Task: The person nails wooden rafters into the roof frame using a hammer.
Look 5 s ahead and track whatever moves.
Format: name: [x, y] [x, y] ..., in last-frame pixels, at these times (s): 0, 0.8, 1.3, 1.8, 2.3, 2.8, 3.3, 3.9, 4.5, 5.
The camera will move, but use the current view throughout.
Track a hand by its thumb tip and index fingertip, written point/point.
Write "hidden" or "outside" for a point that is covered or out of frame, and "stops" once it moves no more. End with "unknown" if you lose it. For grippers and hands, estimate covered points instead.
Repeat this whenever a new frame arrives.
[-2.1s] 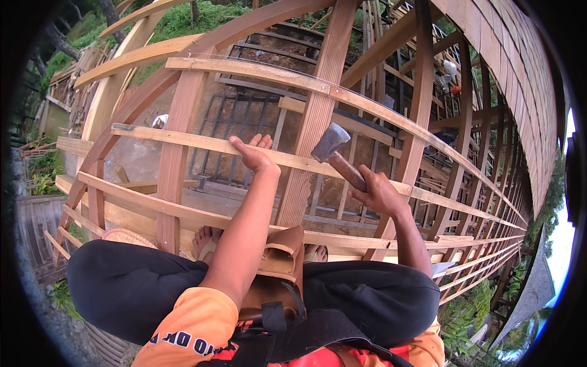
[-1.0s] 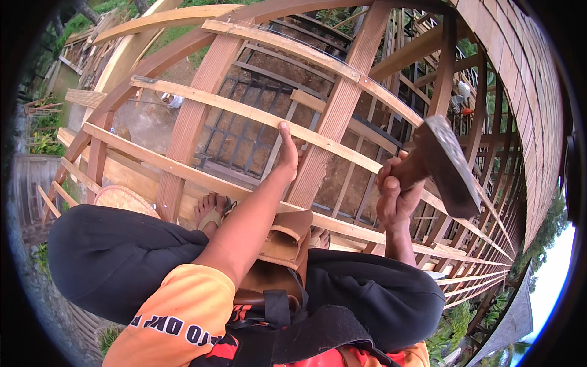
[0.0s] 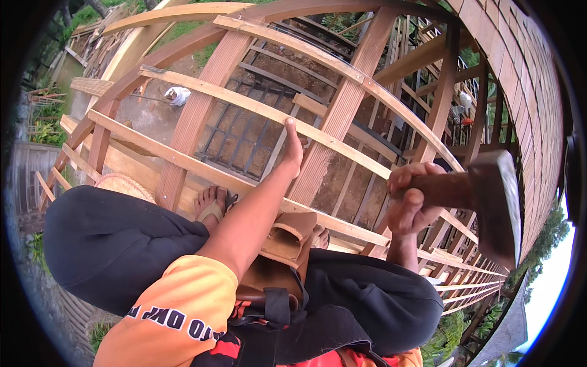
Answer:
hatchet-style hammer with wooden handle: [470, 195] [339, 180] [385, 153] [346, 155] [332, 145] [388, 124] [382, 115] stops
left hand: [289, 120]/[304, 133] [290, 120]/[313, 141] [287, 121]/[306, 138] [287, 122]/[271, 148] [254, 263]/[247, 254] [301, 214]/[303, 213] [305, 207]/[305, 205] [317, 165]/[306, 153] [332, 133]/[331, 130] [329, 132]/[329, 126]
right hand: [403, 188]/[409, 168] [341, 197]/[352, 180] [380, 173]/[368, 165] [331, 183]/[335, 180] [323, 178]/[331, 176] [372, 144]/[376, 147] [367, 140]/[372, 144] stops

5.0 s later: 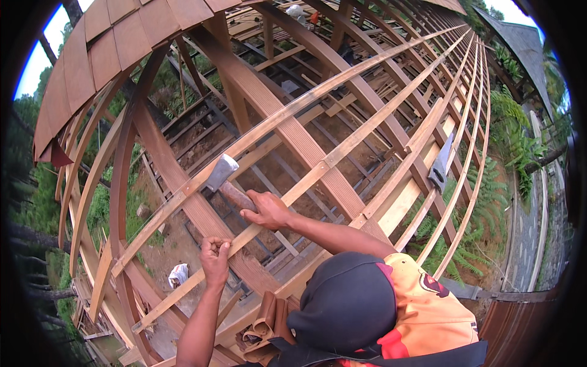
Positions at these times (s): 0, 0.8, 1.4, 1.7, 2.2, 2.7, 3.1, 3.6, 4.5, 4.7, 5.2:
hatchet-style hammer with wooden handle: [227, 183] [223, 185] [239, 175] [252, 193] [256, 242] [260, 237] [321, 207] [262, 222] [292, 208] [261, 227] [296, 208]
small steel nail: [221, 244] [224, 242] [227, 240] [230, 242] stops
left hand: [225, 243]/[220, 241] [217, 244]/[215, 245] [232, 238]/[232, 240] [233, 242]/[232, 245] [239, 244]/[236, 241] [239, 244]/[235, 243] [240, 246]/[236, 244] [236, 272]/[229, 270] [217, 251]/[236, 245] [218, 248]/[239, 241] [221, 249]/[242, 243]
right hand: [243, 213]/[252, 201] [239, 214]/[245, 201] [251, 205]/[260, 194] [258, 226]/[261, 213] [280, 256]/[272, 239] [276, 256]/[271, 239] [277, 251]/[274, 230] [278, 249]/[269, 232] [258, 265]/[252, 221] [270, 255]/[267, 235] [279, 259]/[275, 229]

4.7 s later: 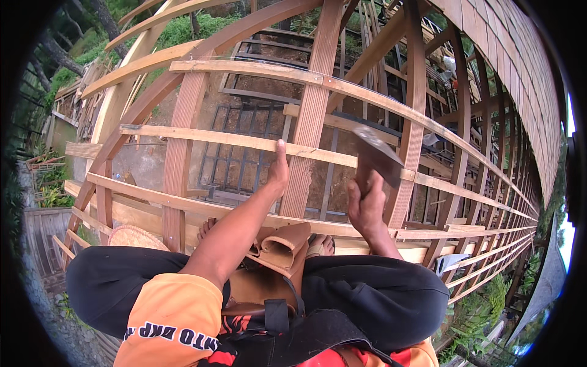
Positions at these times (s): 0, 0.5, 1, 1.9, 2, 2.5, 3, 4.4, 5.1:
hatchet-style hammer with wooden handle: [374, 161] [431, 174] [460, 190] [515, 174] [508, 187] [512, 171] [507, 162] [336, 148] [429, 169]
left hand: [276, 143]/[285, 156] [276, 146]/[286, 160] [273, 146]/[281, 160] [280, 143]/[295, 164] [271, 144]/[278, 159] [275, 143]/[283, 160] [277, 143]/[283, 157] [277, 147]/[281, 156] unknown
right hand: [357, 186]/[369, 171] [378, 194]/[394, 172] [395, 187]/[414, 163] [371, 164]/[378, 162] [366, 166]/[373, 160] [484, 161]/[486, 122] [493, 164]/[493, 124] [337, 183]/[345, 170] [369, 181]/[373, 159]

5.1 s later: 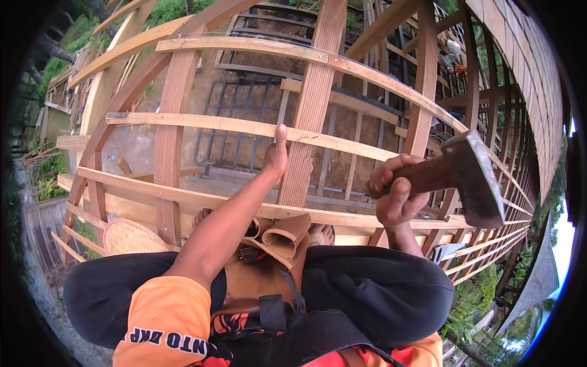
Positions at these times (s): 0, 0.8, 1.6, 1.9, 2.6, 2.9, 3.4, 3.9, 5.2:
hatchet-style hammer with wooden handle: [451, 174] [400, 168] [383, 128] [339, 163] [304, 108] [315, 123] [398, 173] [306, 142] [407, 152]
right hand: [388, 181]/[392, 154] [389, 165]/[385, 169] [384, 158]/[389, 155] [327, 182]/[329, 186] [335, 140]/[334, 108] [344, 148]/[343, 125] [388, 173]/[384, 175] [334, 157]/[336, 138] [399, 163]/[393, 167]

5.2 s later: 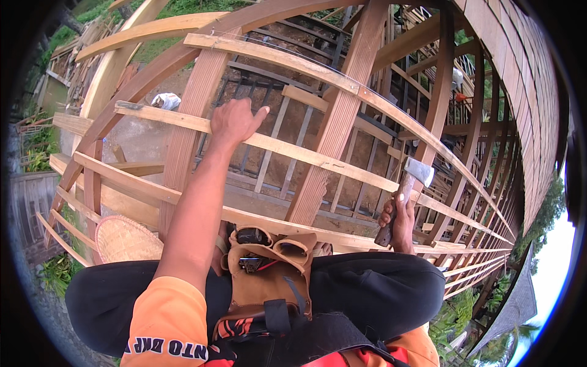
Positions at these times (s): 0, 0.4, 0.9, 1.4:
hatchet-style hammer with wooden handle: [409, 185] [364, 145] [414, 194] [353, 178]
right hand: [401, 194]/[394, 197] [357, 178]/[363, 172] [404, 207]/[399, 205] [380, 204]/[366, 178]

